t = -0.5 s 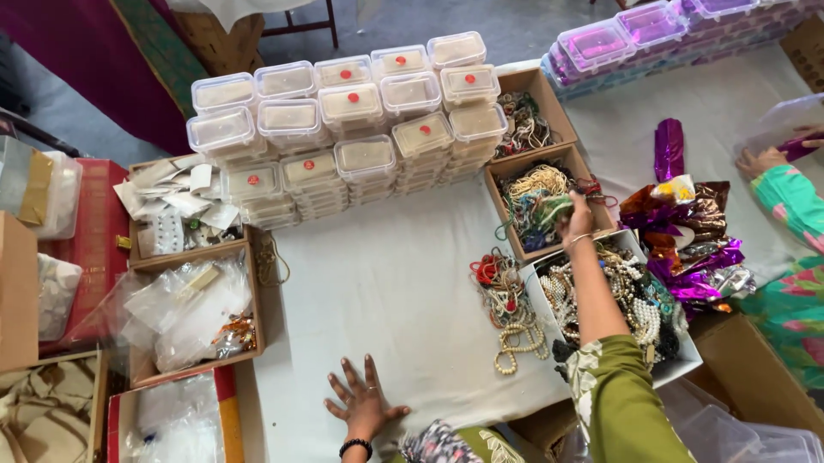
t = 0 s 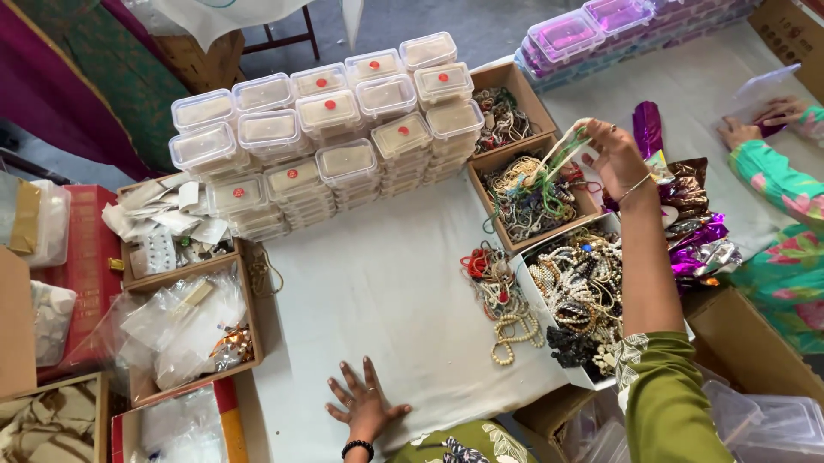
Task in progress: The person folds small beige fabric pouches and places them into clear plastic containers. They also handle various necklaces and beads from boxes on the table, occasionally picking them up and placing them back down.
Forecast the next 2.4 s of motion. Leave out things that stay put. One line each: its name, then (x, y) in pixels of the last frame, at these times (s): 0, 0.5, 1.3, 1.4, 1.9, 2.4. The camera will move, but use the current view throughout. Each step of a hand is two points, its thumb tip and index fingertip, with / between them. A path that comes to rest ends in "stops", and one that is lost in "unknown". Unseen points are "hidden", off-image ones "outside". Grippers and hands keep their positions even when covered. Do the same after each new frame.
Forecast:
thin green bead necklace: hidden hidden (409, 300) (409, 309) (400, 313) (413, 334)
tangled bunch of green and cream necklaces: (546, 177) (534, 191) (532, 201) stops
left hand: (413, 413)/(363, 359) (416, 413)/(366, 358) (401, 295)/(413, 296) (406, 316)/(413, 315) (353, 329)/(363, 335) (385, 327)/(405, 324)
right hand: (594, 122)/(584, 131) (504, 209)/(506, 194) (414, 298)/(418, 290) (413, 298)/(416, 291) (439, 278)/(435, 271) (406, 332)/(386, 307)

